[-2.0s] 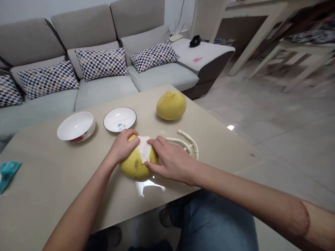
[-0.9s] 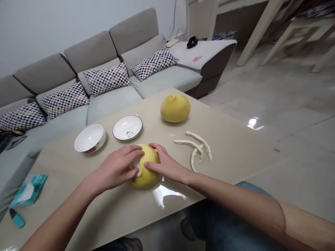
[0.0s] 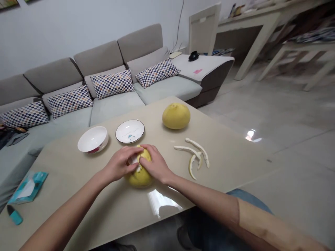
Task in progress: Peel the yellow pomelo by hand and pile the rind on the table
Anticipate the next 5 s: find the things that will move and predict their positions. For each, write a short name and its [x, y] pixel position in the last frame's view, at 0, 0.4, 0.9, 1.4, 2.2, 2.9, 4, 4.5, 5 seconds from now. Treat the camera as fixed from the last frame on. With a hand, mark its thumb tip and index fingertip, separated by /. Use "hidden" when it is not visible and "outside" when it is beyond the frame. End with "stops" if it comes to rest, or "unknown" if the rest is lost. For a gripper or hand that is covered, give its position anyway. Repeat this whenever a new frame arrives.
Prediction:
partly peeled yellow pomelo: [139, 167] [140, 169] [142, 170] [140, 167] [136, 169] [140, 171] [149, 178] stops
thin strip of pomelo rind: hidden hidden hidden hidden hidden hidden [144, 157] [148, 169] [140, 168]
left hand: [137, 163]/[145, 151] [137, 164]/[142, 153] [141, 166]/[144, 167] [131, 159]/[133, 161] [132, 158]/[131, 160] [134, 164]/[128, 152] [149, 187]/[139, 167] [153, 195]/[144, 173] [149, 194]/[144, 173]
right hand: [142, 158]/[140, 147] [140, 152]/[139, 147] [143, 153]/[139, 147] [142, 152]/[138, 147] [141, 170]/[144, 173] [141, 159]/[142, 157] [149, 158]/[145, 156] [169, 172]/[158, 167] [159, 167]/[155, 167]

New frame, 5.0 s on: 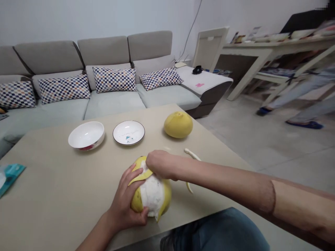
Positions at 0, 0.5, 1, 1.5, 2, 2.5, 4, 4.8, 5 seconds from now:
partly peeled yellow pomelo: [151, 188] [151, 189] [147, 192] [138, 185] [138, 179] [142, 176] [144, 177] [147, 178] [148, 179]
thin strip of pomelo rind: [142, 176] [147, 166] [162, 146] [191, 149] [191, 161] [191, 159] hidden hidden hidden
left hand: [147, 206]/[147, 182] [146, 208]/[145, 183] [139, 215]/[138, 189] [129, 199]/[125, 178] [128, 181]/[126, 165] [136, 176]/[138, 159] [144, 185]/[147, 166] [149, 193]/[153, 173] [149, 192]/[154, 174]
right hand: [160, 176]/[156, 175] [154, 169]/[162, 170] [149, 163]/[160, 164] [173, 158]/[185, 165] [175, 167]/[184, 176] [148, 184]/[147, 162] [158, 170]/[157, 166] [161, 167]/[161, 168] [160, 164]/[162, 166]

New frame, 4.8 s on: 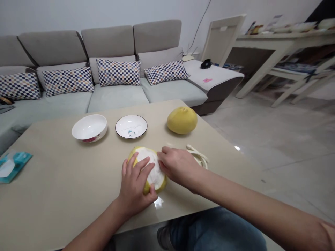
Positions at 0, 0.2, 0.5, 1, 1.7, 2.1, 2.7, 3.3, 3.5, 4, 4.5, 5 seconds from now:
partly peeled yellow pomelo: [148, 171] [149, 171] [149, 172] [149, 174] [153, 178] [152, 177] [152, 179] [145, 177] [143, 172] [143, 162] [143, 162] [140, 160]
thin strip of pomelo rind: hidden hidden hidden [170, 174] [177, 182] [175, 178] [188, 179] [192, 158] hidden hidden hidden hidden
left hand: [148, 184]/[154, 166] [149, 184]/[155, 167] [150, 187]/[156, 170] [150, 192]/[158, 175] [147, 201]/[160, 186] [149, 199]/[161, 183] [144, 201]/[160, 190] [135, 196]/[144, 183] [135, 183]/[140, 167] [138, 156]/[139, 144] [141, 156]/[142, 141] [135, 151]/[138, 139]
right hand: [162, 161]/[162, 162] [161, 158]/[163, 160] [159, 156]/[160, 158] [156, 156]/[156, 158] [163, 165]/[162, 164] [161, 160]/[161, 162] [162, 160]/[165, 166] [179, 148]/[175, 150] [180, 151]/[173, 146] [156, 158]/[147, 156] [155, 162]/[155, 162] [148, 156]/[148, 158]

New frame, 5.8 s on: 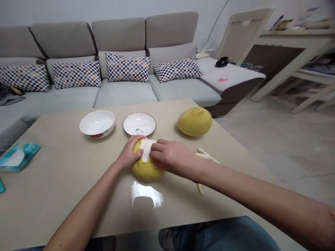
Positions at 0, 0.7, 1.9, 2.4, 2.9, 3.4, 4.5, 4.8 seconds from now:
partly peeled yellow pomelo: [148, 160] [147, 161] [158, 168] [160, 169] [157, 173] [154, 175] [154, 184] [152, 179]
wide strip of yellow pomelo rind: hidden hidden hidden [181, 169] [181, 169] [178, 174] [168, 192] [156, 181]
left hand: [144, 149]/[146, 138] [144, 147]/[148, 139] [153, 166]/[152, 149] [153, 167]/[152, 151] [149, 176]/[149, 159] [145, 185]/[145, 168] [152, 175]/[147, 154] [145, 176]/[146, 153]
right hand: [158, 159]/[157, 160] [153, 162]/[151, 164] [173, 169]/[168, 153] [175, 162]/[168, 157] [171, 161]/[165, 155] [168, 161]/[160, 155] [166, 170]/[158, 167] [160, 164]/[153, 162]

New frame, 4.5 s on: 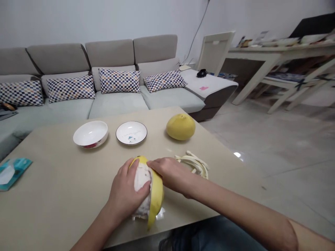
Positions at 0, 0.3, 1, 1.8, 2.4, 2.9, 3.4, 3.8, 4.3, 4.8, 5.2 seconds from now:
partly peeled yellow pomelo: [146, 188] [144, 184] [141, 185] [137, 180] [138, 172] [141, 172] [142, 171] [142, 170] [144, 173] [147, 174] [150, 175]
wide strip of yellow pomelo rind: [156, 193] [146, 186] [156, 150] [192, 162] [190, 159] stops
left hand: [143, 180]/[138, 160] [137, 182]/[137, 159] [138, 179]/[136, 160] [131, 167]/[136, 160] [139, 150]/[144, 151] [145, 150]/[148, 153] [146, 149]/[149, 153] [144, 148]/[147, 151] [144, 151]/[147, 153] [149, 153]/[151, 154] [152, 156]/[154, 156]
right hand: [155, 173]/[149, 172] [150, 169]/[144, 168] [148, 155]/[148, 156] [200, 163]/[199, 160] [152, 176]/[144, 174] [157, 177]/[152, 180] [161, 177]/[167, 183] [150, 175]/[159, 172] [154, 174]/[157, 162] [163, 167]/[163, 168] [165, 165]/[165, 168]

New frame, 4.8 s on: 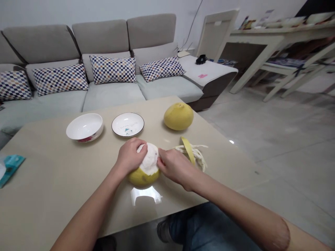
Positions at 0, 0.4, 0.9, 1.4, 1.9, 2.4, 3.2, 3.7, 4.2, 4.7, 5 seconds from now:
partly peeled yellow pomelo: [144, 165] [147, 167] [146, 164] [141, 171] [137, 172] [136, 173] [137, 169] [138, 172] [137, 171] [137, 166] [133, 170]
left hand: [145, 145]/[148, 145] [149, 147]/[151, 147] [146, 145]/[150, 146] [133, 162]/[131, 150] [130, 166]/[129, 155] [130, 170]/[130, 158] [142, 177]/[137, 159] [148, 187]/[145, 170] [146, 184]/[142, 167] [135, 172]/[135, 156] [119, 168]/[114, 150]
right hand: [160, 158]/[160, 159] [162, 156]/[162, 158] [160, 150]/[162, 153] [157, 167]/[152, 159] [151, 163]/[150, 161] [150, 163]/[146, 161] [149, 150]/[146, 153] [149, 158]/[150, 161] [147, 152]/[145, 156] [140, 145]/[139, 149] [150, 159]/[150, 162]

